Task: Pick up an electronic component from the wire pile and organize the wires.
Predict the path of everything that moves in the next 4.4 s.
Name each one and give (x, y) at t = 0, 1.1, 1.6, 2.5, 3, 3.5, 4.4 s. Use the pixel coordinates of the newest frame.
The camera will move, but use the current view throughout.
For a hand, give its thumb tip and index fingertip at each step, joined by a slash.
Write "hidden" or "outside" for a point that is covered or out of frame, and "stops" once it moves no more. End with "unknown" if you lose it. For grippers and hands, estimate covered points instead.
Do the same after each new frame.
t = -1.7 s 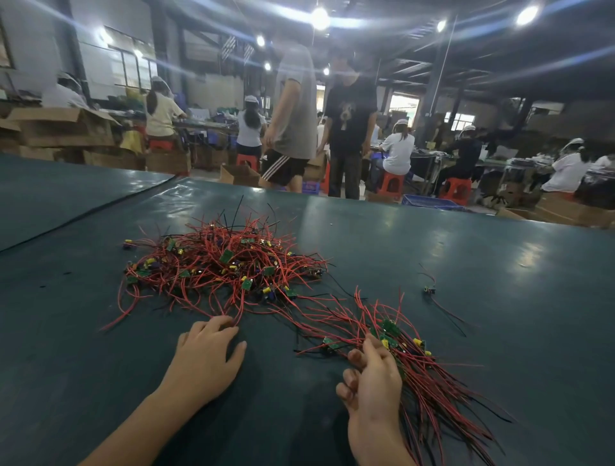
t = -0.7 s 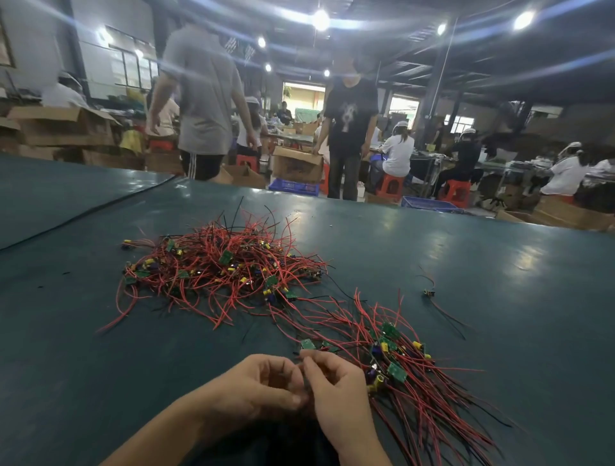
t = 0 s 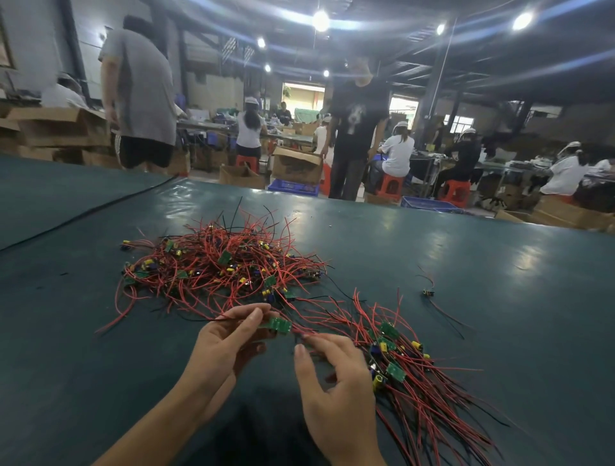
small green circuit board with red and black wires: (280, 326) (289, 352) (287, 353) (282, 355) (281, 336) (259, 320) (294, 351)
left hand: (259, 316)/(271, 309) (292, 334)/(312, 347) (299, 336)/(293, 375) (306, 359)/(295, 376) (284, 343)/(288, 342) (260, 311)/(277, 315) (297, 334)/(309, 364)
right hand: (296, 348)/(294, 340) (293, 347)/(279, 344) (330, 333)/(317, 332) (335, 330)/(318, 333) (366, 323)/(344, 323) (377, 320)/(322, 327) (296, 343)/(281, 353)

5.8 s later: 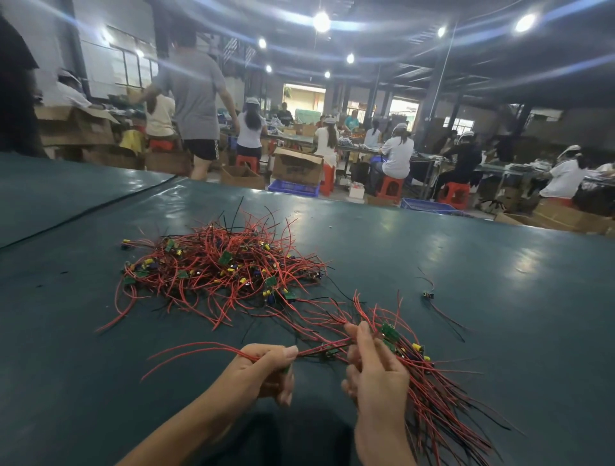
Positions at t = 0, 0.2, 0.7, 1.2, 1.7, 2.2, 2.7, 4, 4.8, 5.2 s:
small green circuit board with red and black wires: (287, 366) (295, 370) (318, 356) (372, 352) (381, 351) stops
left hand: (301, 353)/(288, 388) (303, 339)/(324, 370) (286, 328)/(281, 395) (258, 314)/(271, 334) (244, 340)/(231, 315) (236, 337)/(227, 313) (238, 337)/(239, 315) (257, 347)/(254, 318) (306, 370)/(306, 384) (311, 355)/(297, 394)
right hand: (357, 324)/(338, 327) (305, 340)/(278, 374) (296, 350)/(273, 379) (350, 327)/(339, 372) (367, 339)/(342, 341) (362, 339)/(338, 343) (358, 338)/(335, 343) (358, 337)/(334, 344) (314, 342)/(299, 352) (316, 349)/(300, 351)

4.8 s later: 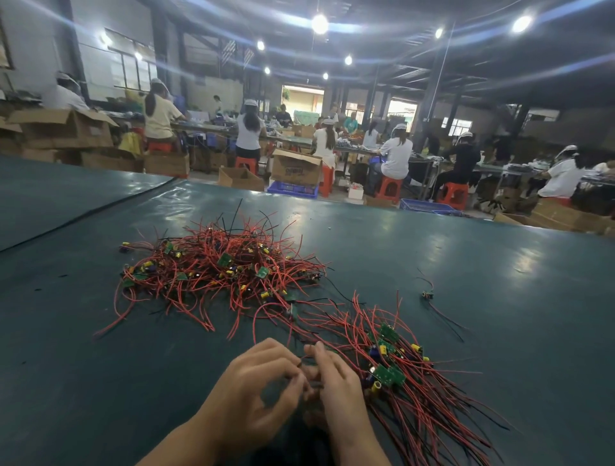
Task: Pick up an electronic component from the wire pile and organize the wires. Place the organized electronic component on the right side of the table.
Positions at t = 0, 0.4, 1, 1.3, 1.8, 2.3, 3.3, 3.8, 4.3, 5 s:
small green circuit board with red and black wires: (292, 310) (299, 316) (279, 316) (275, 332) (277, 334) (283, 334) (291, 360) (297, 362) (298, 366) (290, 372)
left hand: (304, 371)/(304, 386) (309, 357)/(296, 395) (275, 326)/(283, 329) (268, 322)/(282, 326) (266, 332)/(267, 327) (274, 331)/(276, 318) (298, 342)/(286, 355) (301, 344)/(295, 363) (307, 346)/(309, 376) (295, 337)/(279, 380)
right hand: (313, 343)/(298, 353) (314, 350)/(299, 353) (299, 356)/(280, 372) (297, 372)/(284, 397) (305, 352)/(310, 346) (282, 365)/(273, 373) (296, 357)/(294, 376) (305, 353)/(299, 386) (302, 354)/(290, 382) (296, 355)/(303, 400)

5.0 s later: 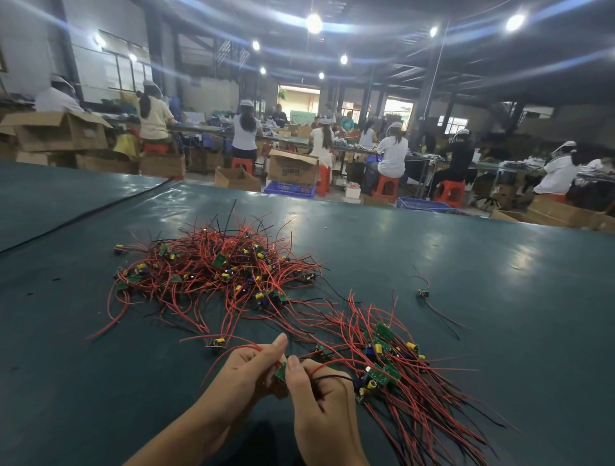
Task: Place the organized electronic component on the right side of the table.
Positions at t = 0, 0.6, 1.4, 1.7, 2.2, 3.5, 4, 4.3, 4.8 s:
small green circuit board with red and black wires: (283, 373) (286, 360) (284, 346) (276, 346) (299, 363) (294, 367) (345, 348) (379, 335) (392, 358)
left hand: (287, 337)/(272, 381) (283, 336)/(264, 377) (275, 328)/(258, 370) (272, 328)/(255, 369) (288, 338)/(292, 378) (295, 349)/(295, 379) (264, 320)/(264, 357) (240, 309)/(250, 336) (244, 336)/(249, 325)
right hand: (288, 355)/(296, 401) (310, 353)/(294, 394) (347, 337)/(336, 391) (347, 342)/(321, 391) (310, 341)/(317, 400) (298, 346)/(282, 389) (350, 331)/(354, 389) (390, 328)/(365, 355) (366, 330)/(346, 334)

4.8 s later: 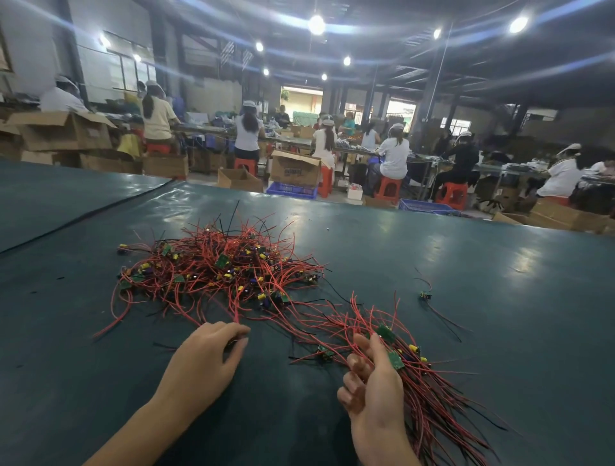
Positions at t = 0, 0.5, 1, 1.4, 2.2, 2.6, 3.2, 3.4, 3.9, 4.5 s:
small green circuit board with yellow part and wires: hidden (286, 376) (295, 368) (298, 369) (298, 364) (294, 363) (289, 361) (288, 360) (288, 357) (295, 342)
left hand: (247, 336)/(252, 325) (303, 379)/(299, 367) (296, 348)/(299, 402) (300, 358)/(298, 370) (301, 354)/(298, 382) (305, 358)/(299, 382) (296, 343)/(288, 376) (309, 351)/(293, 384) (288, 343)/(288, 376) (278, 343)/(286, 347)
right hand: (369, 331)/(348, 336) (298, 348)/(285, 370) (298, 353)/(297, 345) (314, 341)/(308, 339) (300, 347)/(291, 364) (301, 343)/(289, 380) (339, 334)/(306, 379) (307, 343)/(305, 404) (368, 331)/(363, 389) (357, 335)/(353, 395)

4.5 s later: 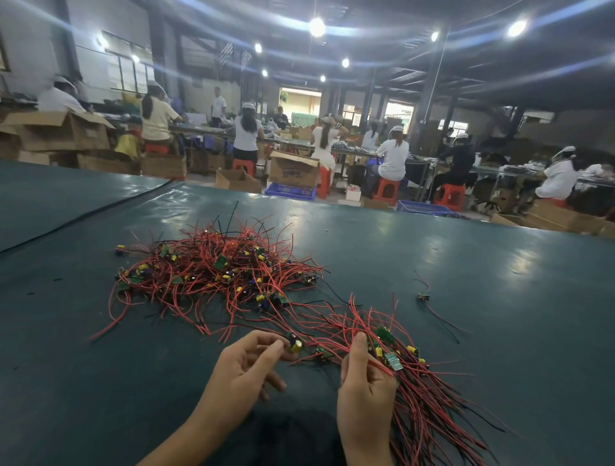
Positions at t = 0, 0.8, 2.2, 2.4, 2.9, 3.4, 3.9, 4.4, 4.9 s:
small green circuit board with yellow part and wires: (295, 343) hidden (301, 342) (303, 346) (300, 350) (303, 351) (299, 355) (299, 356) (303, 352)
left hand: (278, 344)/(285, 349) (313, 407)/(318, 384) (280, 339)/(284, 337) (279, 335)/(285, 339) (294, 353)/(297, 335) (296, 355)/(299, 346) (294, 352)/(303, 345) (293, 354)/(301, 352) (294, 353)/(302, 360)
right hand: (357, 337)/(352, 396) (294, 365)/(305, 408) (302, 347)/(295, 351) (314, 338)/(302, 380) (303, 347)/(294, 357) (306, 345)/(297, 352) (301, 349)/(295, 360) (303, 350)/(294, 359) (307, 346)/(299, 356)

